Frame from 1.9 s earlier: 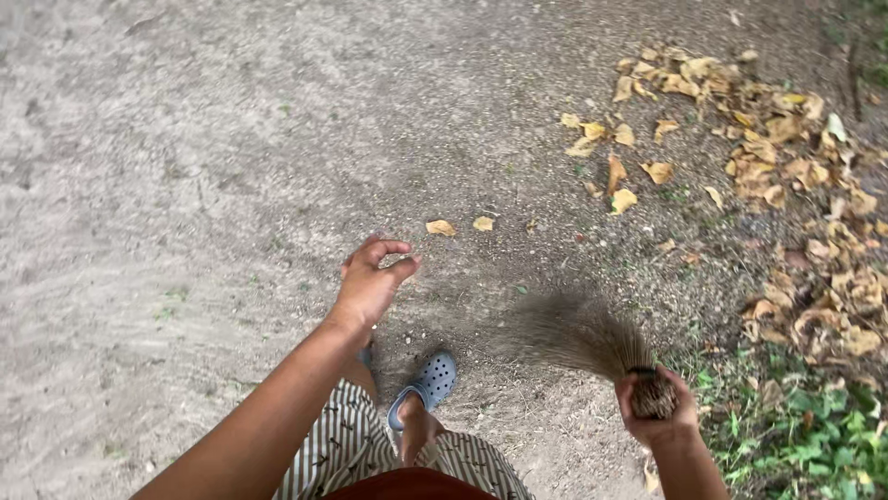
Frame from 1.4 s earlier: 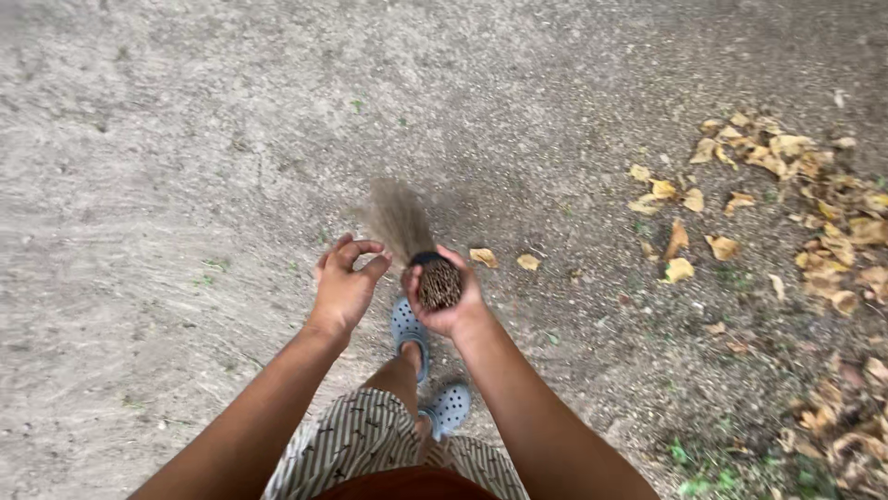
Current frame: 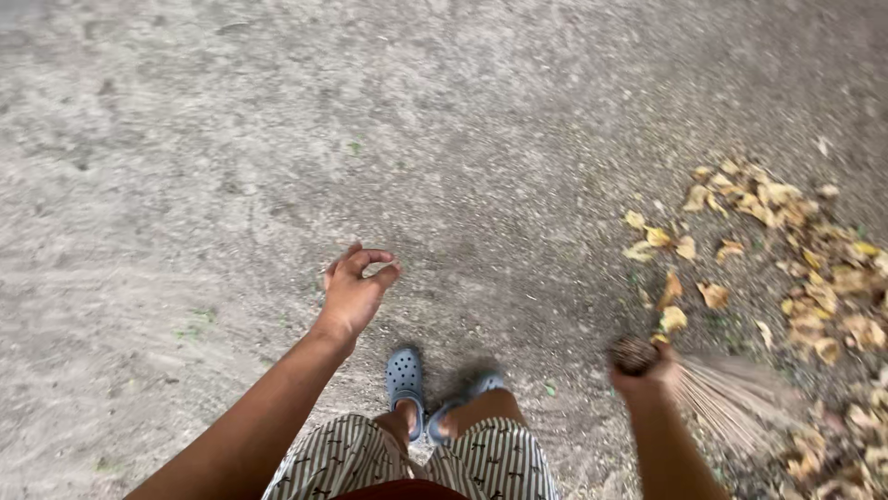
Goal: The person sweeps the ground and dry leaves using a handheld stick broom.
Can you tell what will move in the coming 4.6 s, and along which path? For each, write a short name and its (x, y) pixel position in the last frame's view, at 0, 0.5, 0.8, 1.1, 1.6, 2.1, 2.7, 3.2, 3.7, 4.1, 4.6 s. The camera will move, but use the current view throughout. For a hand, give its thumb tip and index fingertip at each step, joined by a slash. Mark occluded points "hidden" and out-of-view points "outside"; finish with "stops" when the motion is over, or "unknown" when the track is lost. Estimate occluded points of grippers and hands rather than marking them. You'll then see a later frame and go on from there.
stick broom: (697, 385) (550, 284) (771, 368) (703, 299) (837, 348) (630, 251) (786, 272) (711, 280) (670, 182) (604, 168) (629, 99)
left hand: (398, 269)/(392, 260) (545, 233)/(530, 222) (608, 237)/(588, 225) (699, 232)/(678, 223) (703, 216)/(684, 217) (706, 217)/(684, 213) (700, 215)/(677, 210) (708, 196)/(690, 196) (643, 163)/(629, 161) (571, 88)/(561, 92) (618, 66)/(608, 70)
right hand: (662, 341)/(649, 333) (595, 299)/(578, 303) (784, 373)/(773, 361) (715, 318)/(687, 316) (828, 349)/(809, 342) (651, 254)/(627, 264) (783, 281)/(764, 280) (762, 309)/(748, 298) (684, 193)/(657, 203) (645, 183)/(633, 184) (650, 107)/(626, 119)

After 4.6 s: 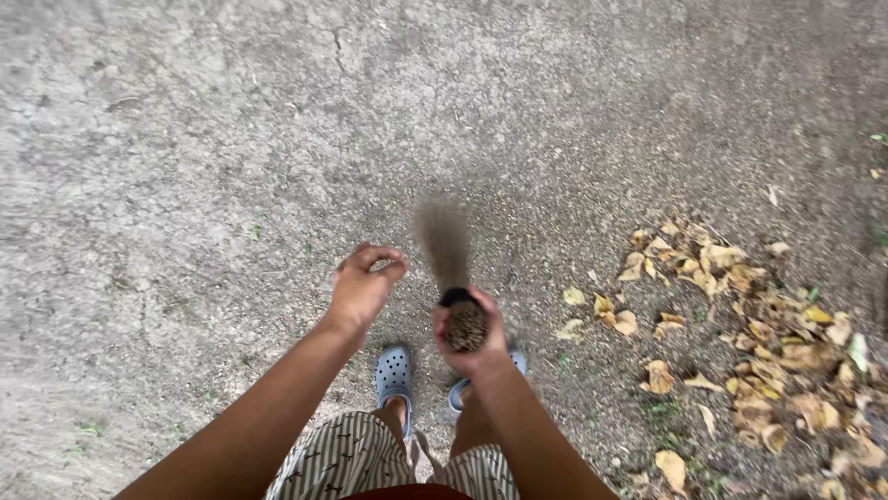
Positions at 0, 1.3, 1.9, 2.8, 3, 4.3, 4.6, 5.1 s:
stick broom: (452, 275) (654, 350) (647, 302) (575, 221) (639, 269) (734, 193) (642, 117) (867, 256)
pile of dry leaves: (770, 333) (770, 333) (770, 333) (770, 333) (770, 333) (770, 333) (770, 333) outside
left hand: (405, 268)/(404, 263) (658, 252)/(648, 253) (685, 259)/(678, 258) (647, 236)/(637, 236) (627, 222)/(618, 224) (640, 55)/(632, 61) (704, 41)/(697, 44) (789, 49)/(780, 52)
right hand: (473, 286)/(452, 296) (701, 381)/(689, 375) (686, 330)/(661, 334) (608, 239)/(600, 233) (688, 303)/(679, 290) (713, 183)/(693, 187) (657, 121)/(640, 127) (833, 226)/(811, 222)

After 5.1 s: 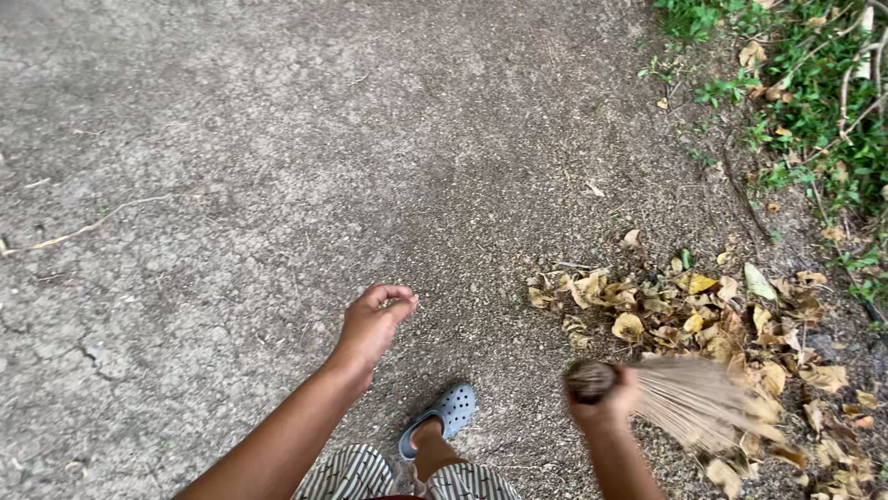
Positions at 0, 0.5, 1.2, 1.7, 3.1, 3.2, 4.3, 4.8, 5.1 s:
stick broom: (663, 394) (529, 340) (506, 336) (696, 386) (450, 190) (517, 212) (774, 355) (595, 247) (781, 376)
pile of dry leaves: (715, 333) (744, 309) (744, 309) (713, 277) (710, 214) (710, 214) (819, 265) outside (874, 265)
left hand: (413, 305)/(413, 300) (481, 268)/(479, 269) (500, 256)/(499, 256) (443, 227)/(444, 227) (481, 106)/(481, 110) (496, 108)/(495, 116) (605, 136)/(601, 142) (657, 149)/(653, 153) (630, 141)/(627, 146)
right hand: (615, 370)/(596, 363) (575, 358)/(564, 356) (543, 347)/(518, 361) (643, 364)/(629, 362) (467, 191)/(452, 200) (540, 228)/(528, 232) (747, 352)/(734, 347) (619, 266)/(591, 272) (753, 363)/(734, 355)

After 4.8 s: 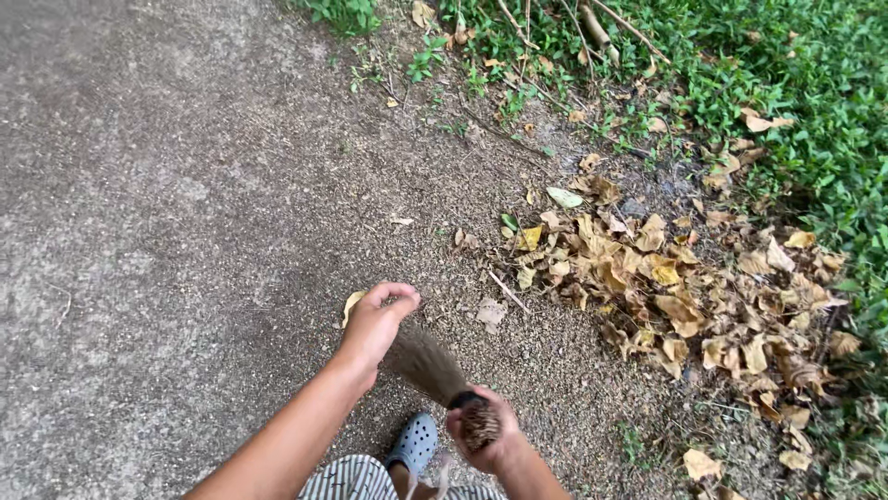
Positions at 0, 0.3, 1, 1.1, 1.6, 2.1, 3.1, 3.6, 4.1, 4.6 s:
stick broom: (443, 383) (656, 360) (453, 327) (528, 292) (485, 348) (692, 345) (484, 275) (356, 271) (297, 217) (511, 222)
pile of dry leaves: (666, 285) (654, 269) (631, 274) (629, 268) (679, 269) (667, 260) (621, 234) (621, 234) (621, 234) (613, 192)
left hand: (416, 300)/(416, 299) (384, 311)/(386, 310) (358, 312)/(359, 309) (352, 313)/(353, 312) (387, 303)/(389, 301) (369, 314)/(371, 311) (261, 276)/(266, 276) (196, 201)/(203, 204) (217, 179)/(225, 183) (282, 134)/(286, 138)
right hand: (476, 389)/(459, 410) (632, 364)/(614, 362) (496, 328)/(490, 335) (573, 307)/(561, 312) (520, 358)/(505, 368) (629, 347)/(619, 348) (450, 286)/(448, 292) (389, 281)/(384, 295) (305, 225)/(301, 237) (510, 228)/(504, 234)

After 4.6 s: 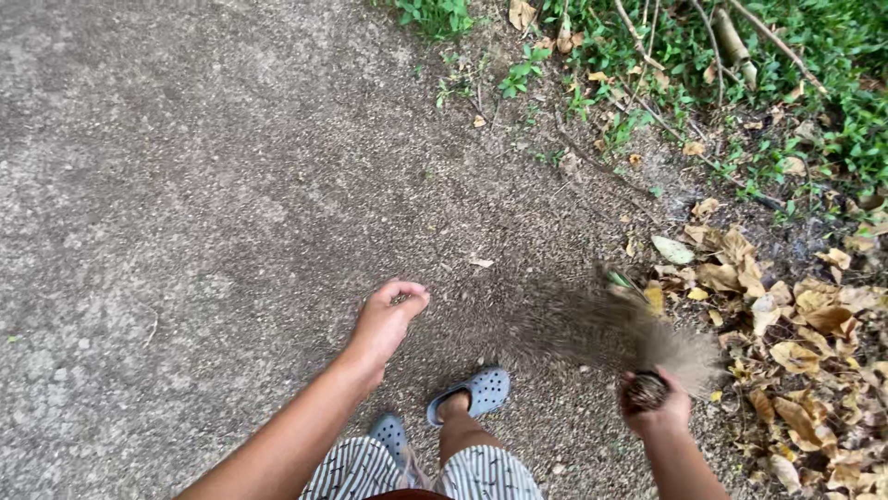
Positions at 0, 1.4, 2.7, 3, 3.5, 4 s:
stick broom: (658, 361) (528, 316) (540, 238) (436, 235) (458, 232) (514, 213)
pile of dry leaves: (791, 326) outside stops
left hand: (425, 299)/(426, 297) (533, 225)/(533, 228) (375, 162)/(379, 164) (385, 167)/(387, 171) (392, 175)/(392, 179) (379, 173)/(381, 175)
right hand: (656, 370)/(645, 371) (555, 332)/(542, 347) (503, 248)/(498, 252) (455, 242)/(446, 265) (474, 250)/(471, 262) (477, 219)/(471, 223)

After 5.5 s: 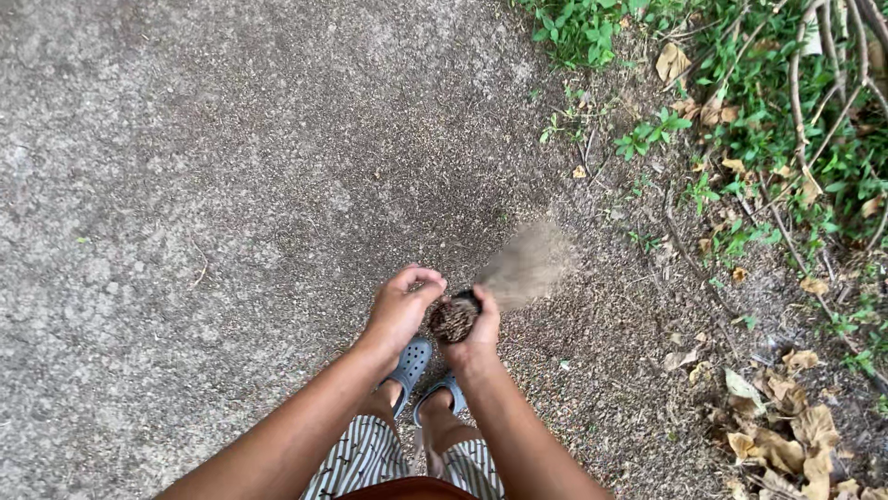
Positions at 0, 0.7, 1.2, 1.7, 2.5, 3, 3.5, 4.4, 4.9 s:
stick broom: (502, 282) (646, 354) (678, 485) (612, 332) (628, 244) outside (791, 292) (862, 443) (860, 212)
pile of dry leaves: (791, 444) (791, 444) (791, 444) (791, 444) (791, 444) outside outside stops
left hand: (443, 282)/(445, 283) (482, 291)/(483, 287) (575, 323)/(574, 323) (656, 312)/(650, 311) (732, 245)/(721, 249) (771, 268)/(763, 266) (801, 262)/(790, 256) (863, 301)/(850, 297) (852, 162)/(843, 161)
right hand: (478, 288)/(464, 288) (594, 340)/(583, 336) outside (621, 350)/(597, 350) (639, 256)/(615, 255) (872, 440)/(854, 438) (804, 307)/(792, 312) (849, 451)/(829, 454) (836, 213)/(806, 217)

